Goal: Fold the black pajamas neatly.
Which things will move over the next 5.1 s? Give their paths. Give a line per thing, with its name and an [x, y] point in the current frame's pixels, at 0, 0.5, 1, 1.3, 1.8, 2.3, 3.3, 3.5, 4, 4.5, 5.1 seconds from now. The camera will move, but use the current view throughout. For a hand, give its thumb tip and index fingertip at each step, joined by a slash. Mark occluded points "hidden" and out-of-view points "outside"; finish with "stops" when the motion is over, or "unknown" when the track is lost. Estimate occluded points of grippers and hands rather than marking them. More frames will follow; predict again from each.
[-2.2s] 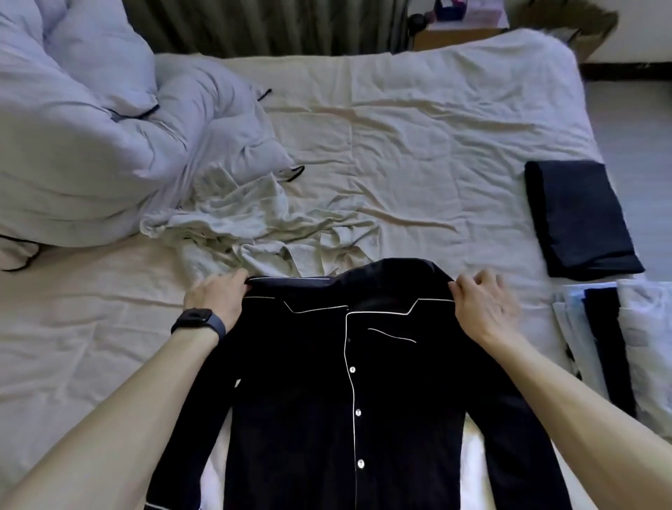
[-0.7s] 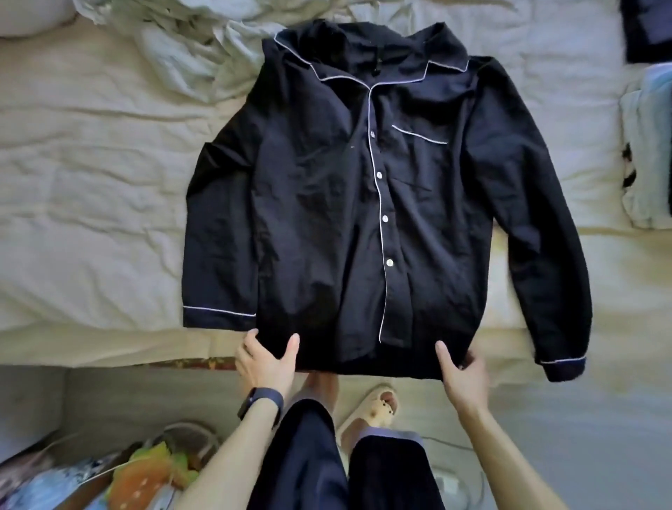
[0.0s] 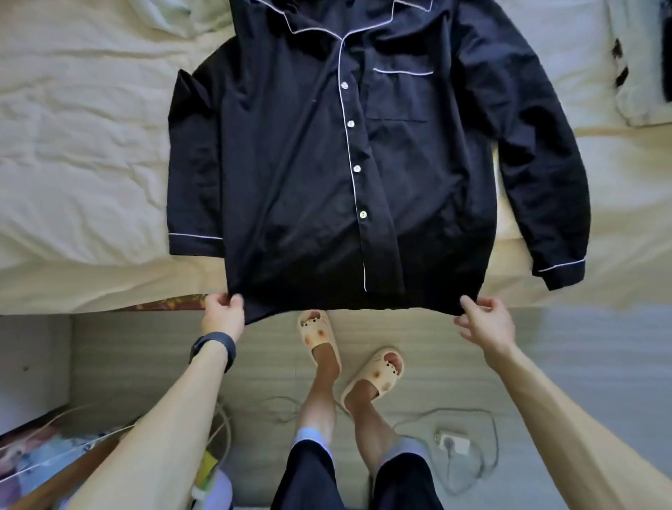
black pajama shirt with white piping: [355, 152] [351, 157] [349, 160] [349, 158] [348, 163] [347, 165] [375, 147] [372, 134] [417, 79] outside outside
left hand: [237, 296]/[228, 299] [229, 304]/[227, 307] [289, 303]/[283, 315] [283, 300]/[286, 308] [259, 324]/[267, 334] [374, 242]/[372, 202] [475, 160]/[464, 147] [471, 172]/[469, 144] [500, 121]/[485, 127] outside outside
right hand: [462, 298]/[472, 302] [475, 299]/[478, 311] [392, 299]/[413, 302] [372, 286]/[376, 297] [373, 310]/[401, 308] [463, 267]/[469, 290] [564, 197]/[593, 206] [584, 194]/[596, 202] outside outside outside

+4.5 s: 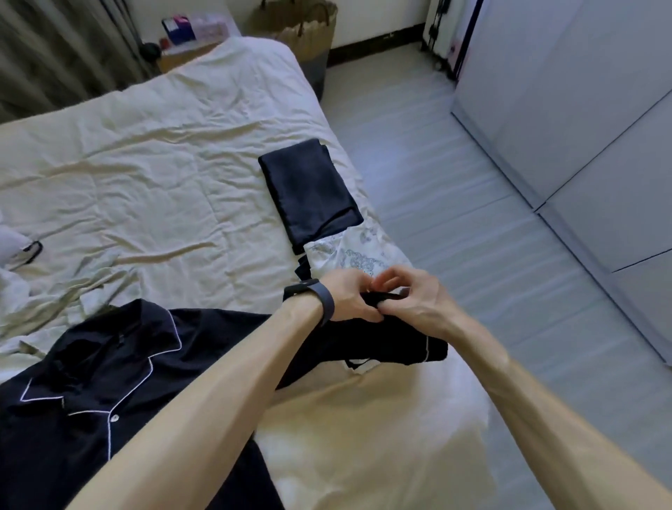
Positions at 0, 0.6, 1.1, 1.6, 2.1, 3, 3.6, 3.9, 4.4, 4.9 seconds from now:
black pajama shirt with white piping: [131, 431] [104, 443] outside [155, 476] [151, 469] [150, 478] [140, 474] [149, 467] [150, 469] [167, 453]
left hand: [381, 316]/[373, 304] [342, 272]/[346, 318] outside/[64, 506] outside outside [150, 378]/[141, 357] [183, 339]/[174, 347] [197, 320]/[195, 321] [178, 367]/[167, 350] outside
right hand: [381, 309]/[371, 288] [361, 301]/[366, 285] outside/[208, 497] outside/[217, 496] outside/[218, 498] [196, 414]/[204, 419] [215, 403]/[219, 412] [239, 391]/[242, 399] [218, 416]/[231, 416] outside/[122, 474]

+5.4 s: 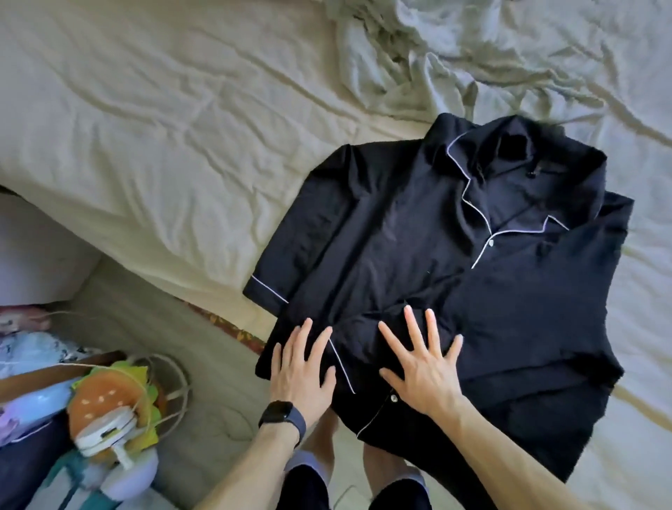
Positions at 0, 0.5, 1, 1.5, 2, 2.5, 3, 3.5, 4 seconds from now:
black pajama shirt with white piping: [452, 300] [454, 291] [406, 270] [437, 284] [438, 253] [413, 228] [386, 236] [397, 215] [433, 295]
left hand: [331, 373]/[326, 330] [266, 290]/[256, 299] [127, 107]/[116, 96] [173, 163]/[162, 153] [174, 131]/[174, 137] [159, 104]/[166, 98] [155, 100]/[152, 98] [152, 84]/[151, 68] [323, 205]/[338, 171]
right hand: [383, 374]/[385, 324] [344, 275]/[354, 260] [334, 274]/[355, 264] [332, 264]/[340, 269] [259, 142]/[266, 126] [252, 142]/[278, 120] [216, 90]/[222, 87] [163, 40]/[192, 72] [394, 223]/[398, 215]

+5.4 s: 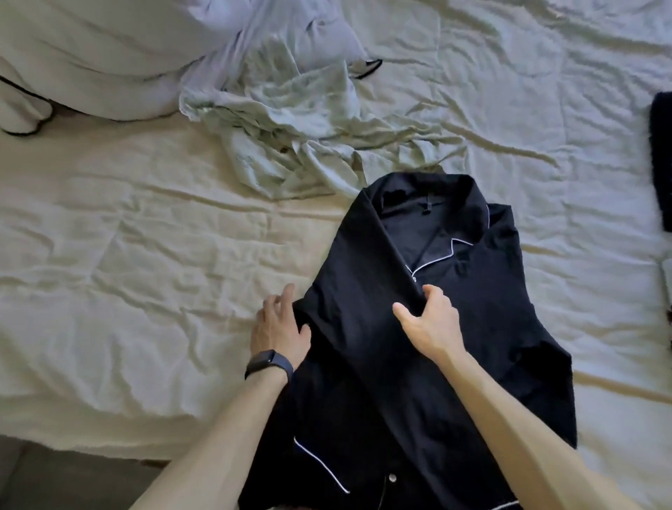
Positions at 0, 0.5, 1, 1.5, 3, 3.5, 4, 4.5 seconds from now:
black pajama shirt with white piping: [410, 363] [389, 328] [405, 346] [392, 340] [365, 322] [370, 327] [398, 347] [396, 347]
left hand: [303, 325]/[290, 287] [280, 315]/[290, 297] [293, 337]/[302, 316] [268, 298]/[272, 295] [254, 289]/[253, 284] [258, 295]/[250, 285] [251, 299]/[246, 284] [259, 300]/[262, 291]
right hand: [397, 304]/[422, 289] [373, 231]/[374, 236] [383, 260]/[387, 257] [345, 236]/[336, 205] [288, 205]/[300, 209] [360, 315]/[387, 310] [462, 390]/[471, 404] [424, 356]/[434, 330]

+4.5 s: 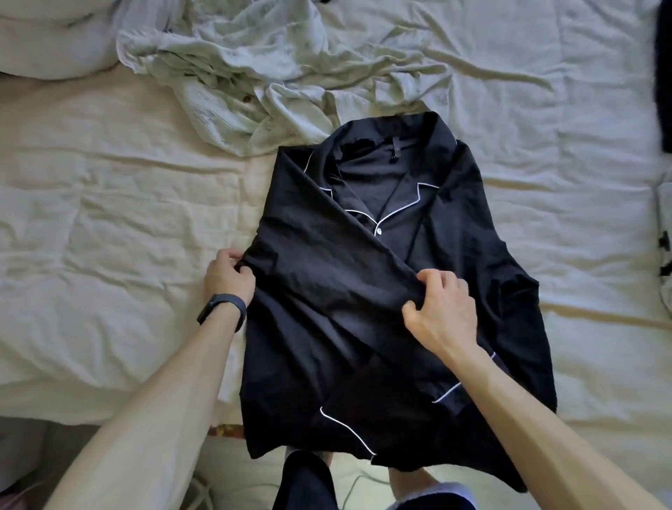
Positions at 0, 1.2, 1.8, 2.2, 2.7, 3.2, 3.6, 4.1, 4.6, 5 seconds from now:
black pajama shirt with white piping: [383, 300] [389, 302] [385, 299] [382, 281] [412, 270] [420, 264] [427, 258] [434, 256] [437, 254] [458, 246]
left hand: [240, 267]/[242, 257] [328, 388]/[315, 378] [308, 180]/[299, 158] [310, 141]/[307, 142] [392, 149]/[394, 118] [425, 121]/[428, 116] [418, 120]/[421, 115] [468, 139]/[474, 108] [520, 141]/[508, 142] [541, 151]/[534, 139]
right hand: [412, 306]/[422, 279] [433, 390]/[437, 351] [472, 189]/[485, 182] [486, 171]/[479, 176] [512, 150]/[518, 182] [543, 177]/[547, 178] [567, 183]/[559, 177] [575, 188]/[566, 183] [581, 194]/[574, 188] [578, 195]/[591, 204]

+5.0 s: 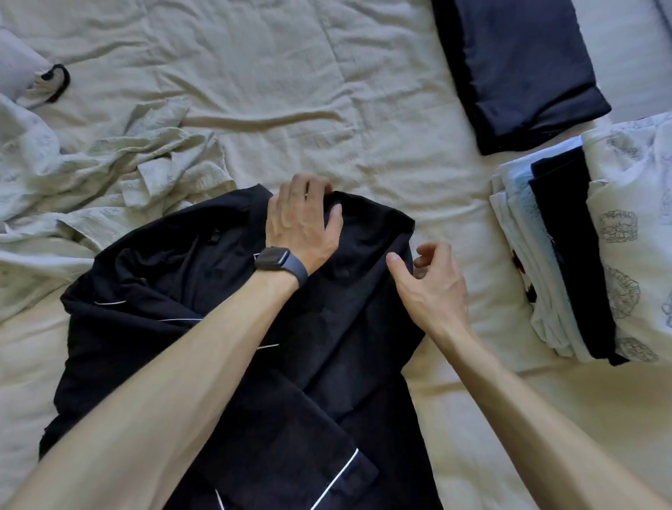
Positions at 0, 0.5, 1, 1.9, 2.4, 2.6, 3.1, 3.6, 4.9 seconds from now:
black pajama shirt with white piping: [257, 373] [248, 410] [238, 418] [224, 423] [206, 439] [204, 423] [185, 416] [176, 410] [210, 433]
left hand: [336, 208]/[325, 194] [245, 403]/[216, 387] [189, 459]/[187, 469] outside [63, 332]/[53, 334] [90, 306]/[77, 319] [42, 301]/[51, 304] [25, 262]/[23, 268] outside/[270, 489]
right hand: [391, 253]/[418, 252] [348, 411]/[377, 387] [333, 438]/[345, 429] [347, 443]/[359, 431] [108, 312]/[113, 275] [95, 290]/[95, 249] [117, 261]/[108, 240] [163, 356]/[181, 347] [349, 464]/[368, 410]

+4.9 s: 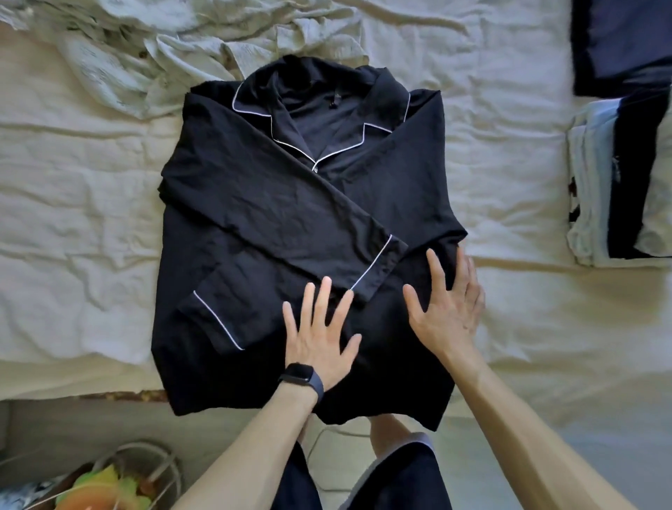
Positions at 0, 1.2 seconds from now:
black pajama shirt with white piping: [310, 242] [318, 256]
left hand: [358, 339]/[345, 291] [192, 389]/[172, 387]
right hand: [408, 288]/[434, 254] [408, 406]/[417, 397]

